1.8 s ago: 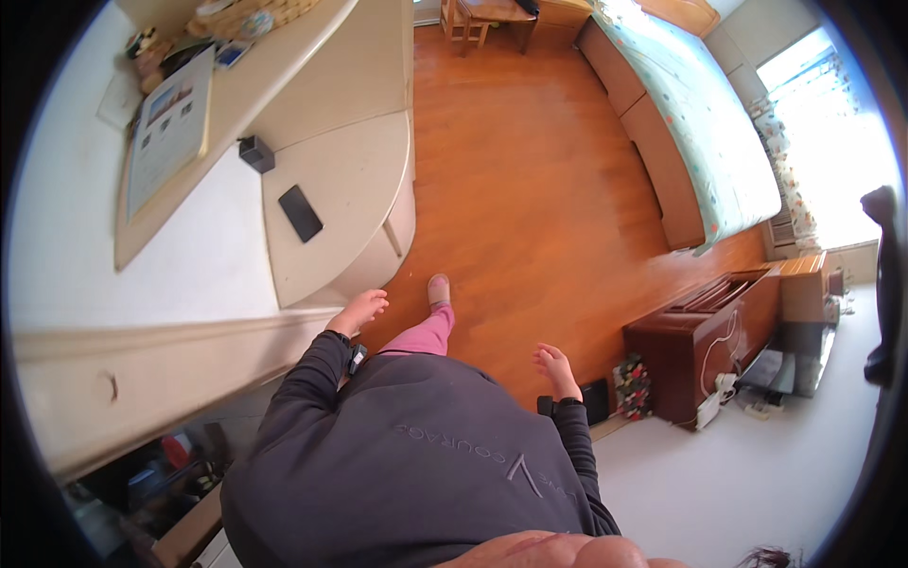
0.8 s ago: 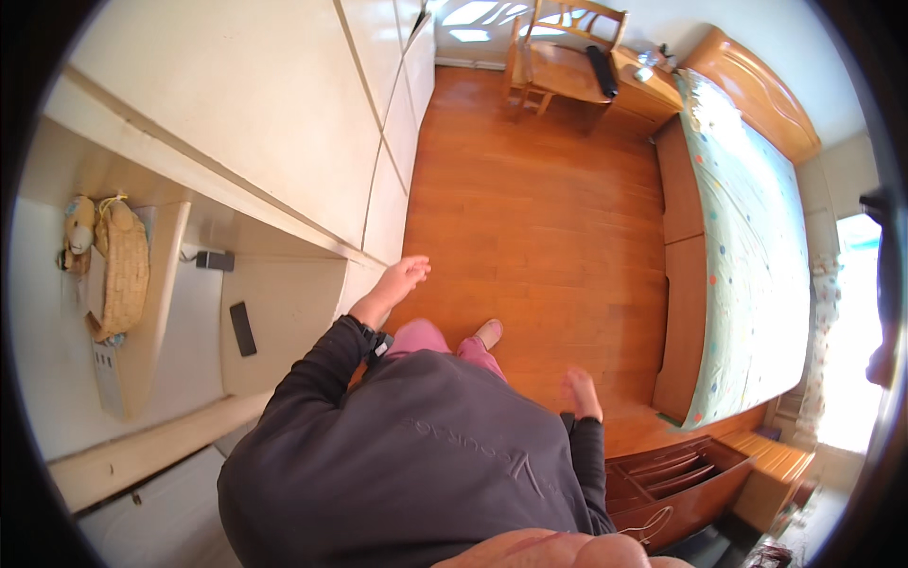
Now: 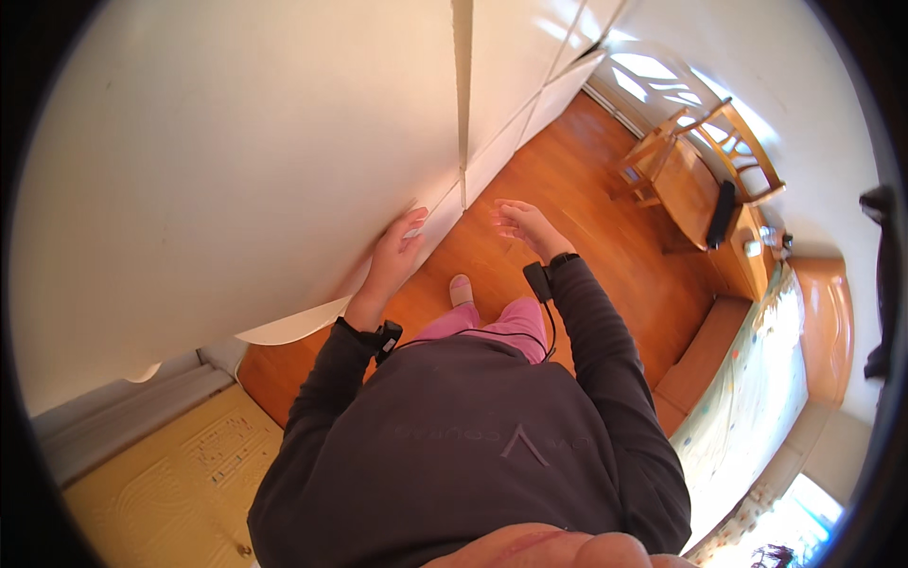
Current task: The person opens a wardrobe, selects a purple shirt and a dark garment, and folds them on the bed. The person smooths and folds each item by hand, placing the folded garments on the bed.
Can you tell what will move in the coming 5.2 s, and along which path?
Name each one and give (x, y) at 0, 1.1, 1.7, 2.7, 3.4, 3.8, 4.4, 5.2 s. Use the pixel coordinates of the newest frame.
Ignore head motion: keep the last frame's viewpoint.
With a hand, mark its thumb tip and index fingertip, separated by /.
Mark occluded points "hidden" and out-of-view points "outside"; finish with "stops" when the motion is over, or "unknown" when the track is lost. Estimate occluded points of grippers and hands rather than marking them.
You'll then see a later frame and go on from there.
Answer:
cream wardrobe door: (508, 71) outside hidden hidden hidden hidden hidden hidden
left hand: (420, 239)/(422, 211) (419, 236)/(392, 217) (397, 266)/(376, 244) (478, 353)/(463, 344) (462, 326)/(444, 316) (465, 346)/(450, 336) (467, 332)/(453, 321) (461, 300)/(446, 291)
right hand: (503, 208)/(494, 204) (576, 179)/(567, 186) (544, 110)/(517, 105) unknown

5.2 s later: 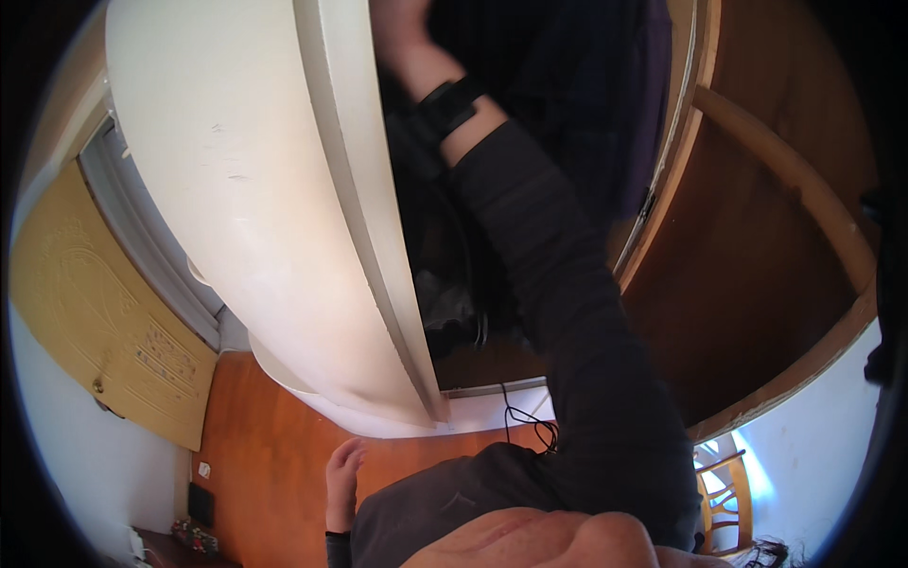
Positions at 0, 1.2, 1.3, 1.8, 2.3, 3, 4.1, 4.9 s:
cream wardrobe door: (248, 213) (238, 288) (224, 286) (164, 344) (160, 376) stops
navy garment: hidden hidden hidden (398, 200) (412, 139) (445, 118) (428, 130) (421, 167)
bunch of dark clothes on hangers: (582, 99) (582, 99) (582, 99) (582, 99) (522, 216) (546, 204) (500, 222) (480, 117)
left hand: (357, 452)/(357, 441) (458, 455)/(437, 404) (456, 457)/(432, 406) (411, 509)/(373, 461) (371, 499)/(362, 474) (366, 458)/(361, 437) (361, 477)/(359, 458) (371, 476)/(370, 460)
right hand: outside (338, 344)/(297, 313) (334, 355)/(289, 321) (334, 101)/(311, 84) outside outside outside (401, 37)/(397, 40)

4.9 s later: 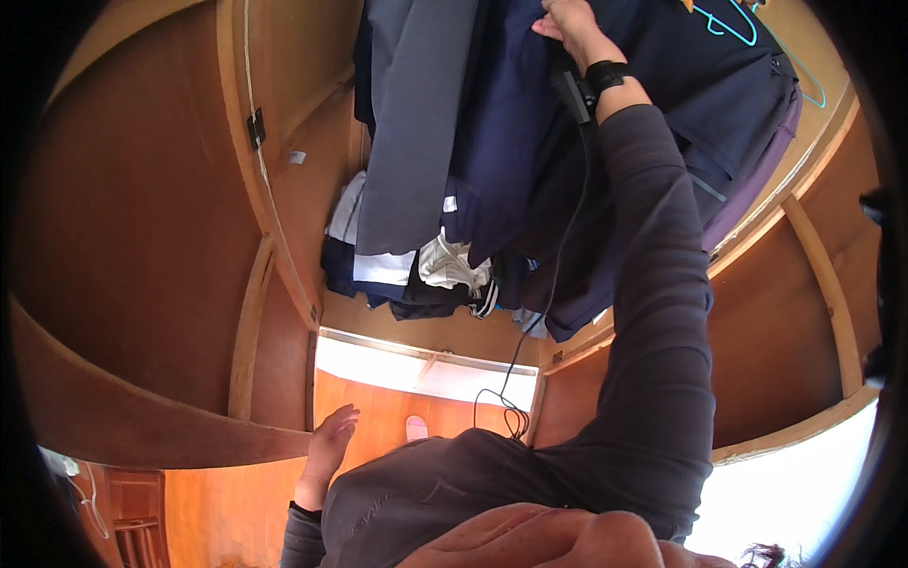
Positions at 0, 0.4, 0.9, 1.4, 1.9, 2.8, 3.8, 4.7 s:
navy garment: (508, 128) (473, 132) (484, 185) (405, 379) (511, 364) (457, 204) (474, 207) (468, 216)
purple shirt: (752, 185) (752, 185) (752, 185) (752, 185) (752, 185) (648, 180) (650, 170) (626, 236)
bunch of dark clothes on hangers: (681, 142) (681, 142) (681, 142) (681, 142) (646, 148) (511, 58) (523, 61) (529, 69)
left hand: (351, 427)/(351, 408) (355, 427)/(355, 409) (357, 396)/(358, 370) (430, 354)/(442, 343) (568, 315)/(590, 296) (477, 78)/(475, 55) (476, 79)/(475, 55) (490, 83)/(486, 59)
right hand: (546, 1)/(539, 2) (498, 60)/(495, 58) (503, 67)/(493, 65) (676, 148)/(706, 137) (600, 76)/(650, 54) (775, 65)/(781, 70) (789, 102)/(795, 112) (718, 136)/(713, 134)

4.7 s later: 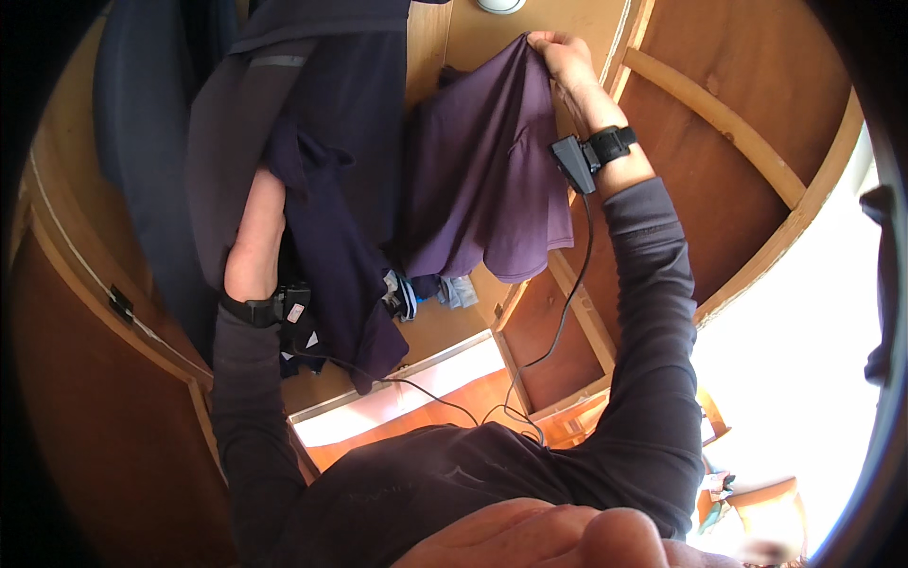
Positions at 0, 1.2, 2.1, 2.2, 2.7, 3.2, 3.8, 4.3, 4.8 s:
cream wardrobe door: (724, 199) (724, 199) (724, 199) (631, 302) (609, 239) (573, 311) (440, 300) (402, 285) (431, 281)
cream wardrobe door: (106, 426) (106, 426) (106, 426) (178, 496) (172, 378) (349, 371) (340, 331) (242, 338) (242, 338)
navy garment: (333, 256) hidden hidden hidden outside (260, 503) (262, 445) (236, 482) outside
purple shirt: (490, 177) (291, 389) outside outside outside (309, 515) (312, 422) (279, 451) (250, 534)
bunch of dark clothes on hangers: (305, 92) (445, 137) (394, 180) (394, 180) (394, 180) hidden hidden hidden hidden
left hand: (279, 129)/(268, 105) (259, 351)/(298, 349) outside outside outside/(293, 557) (290, 481)/(273, 430) (282, 409)/(272, 379) (267, 425)/(257, 400) (208, 524)/(210, 508)
right hand: (531, 36)/(526, 37) (514, 54)/(515, 26) (475, 414)/(471, 404) (501, 431)/(498, 425) (551, 374)/(553, 366) (515, 407)/(512, 385) (446, 386)/(446, 383) (431, 363)/(430, 366) (449, 334)/(450, 336)

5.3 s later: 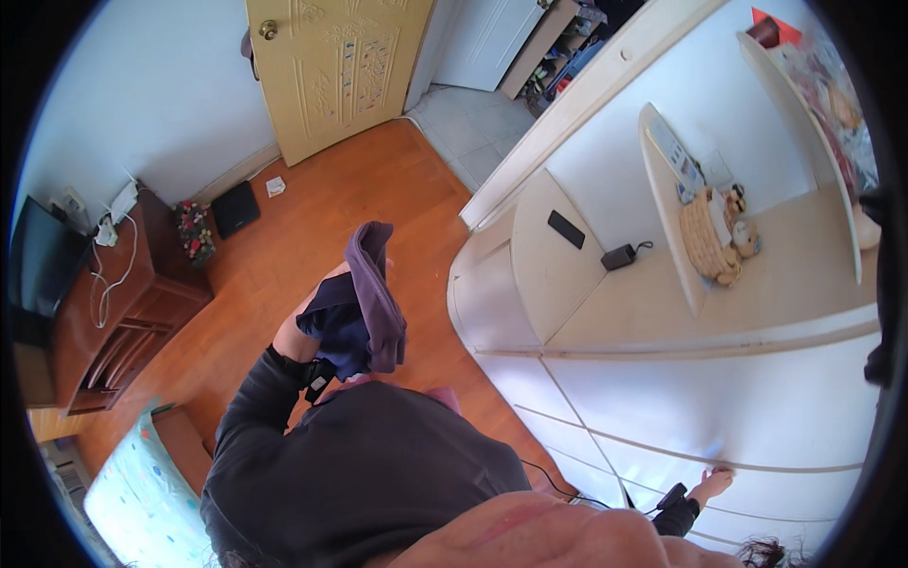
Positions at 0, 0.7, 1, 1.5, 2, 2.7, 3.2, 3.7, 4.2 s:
cream wardrobe door: (738, 490) (752, 472) (705, 480) stops
navy garment: (335, 324) (356, 267) (356, 280) (368, 312) (337, 351) (347, 370) (379, 437) (450, 535) outside
purple shirt: (377, 291) (402, 254) (405, 264) (402, 261) (377, 316) (420, 370) (470, 481) (479, 559) outside
left hand: (369, 287)/(381, 265) (381, 226)/(396, 214) (380, 256)/(393, 233) (377, 277)/(386, 252) (324, 331)/(325, 303) (344, 350)/(363, 337) (390, 427)/(409, 420) (460, 526)/(478, 525) (520, 560)/(529, 563)
right hand: (730, 471)/(726, 467) (730, 474)/(721, 464) (671, 460)/(667, 457) (411, 311)/(413, 275) (410, 314)/(403, 297) (445, 402)/(438, 389) (503, 527)/(506, 510) outside outside

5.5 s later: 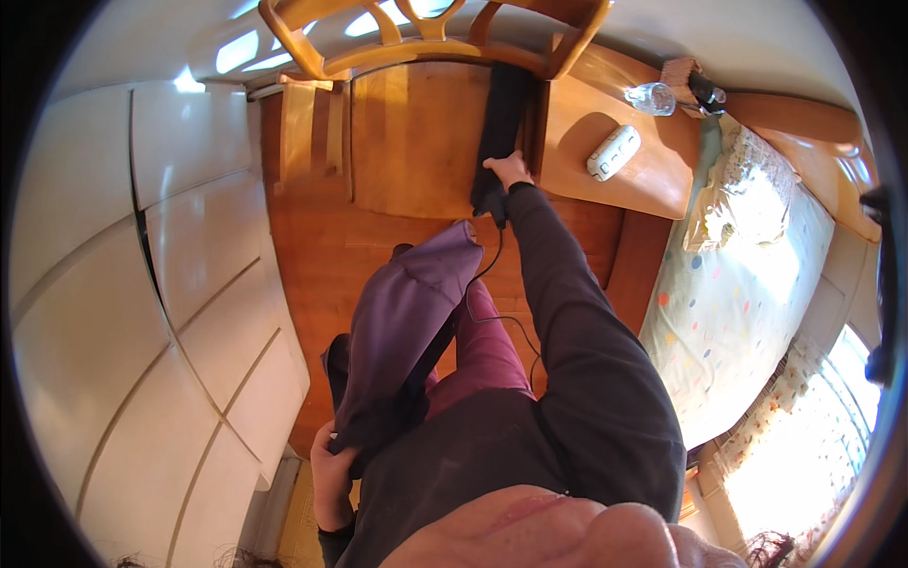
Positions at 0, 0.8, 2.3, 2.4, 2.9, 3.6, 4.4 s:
navy garment: (383, 419) (387, 482) (695, 544) (704, 530) (707, 448) (669, 501) (669, 501)
purple shirt: (404, 312) (403, 402) (675, 530) (666, 530) (594, 552) (566, 540) (572, 535)
black folded garment: (499, 135) (560, 358) (614, 459) stops
left hand: (359, 443)/(344, 419) (357, 450)/(353, 420) (726, 512)/(732, 510) (744, 499)/(746, 498) (744, 434)/(753, 423) (578, 512)/(576, 519) (606, 501)/(603, 504)
right hand: (482, 166)/(517, 153) (556, 402)/(555, 386) (654, 541)/(662, 529) (644, 546)/(650, 535) (590, 556)/(590, 551) (566, 566)/(572, 563) (560, 564)/(559, 561)

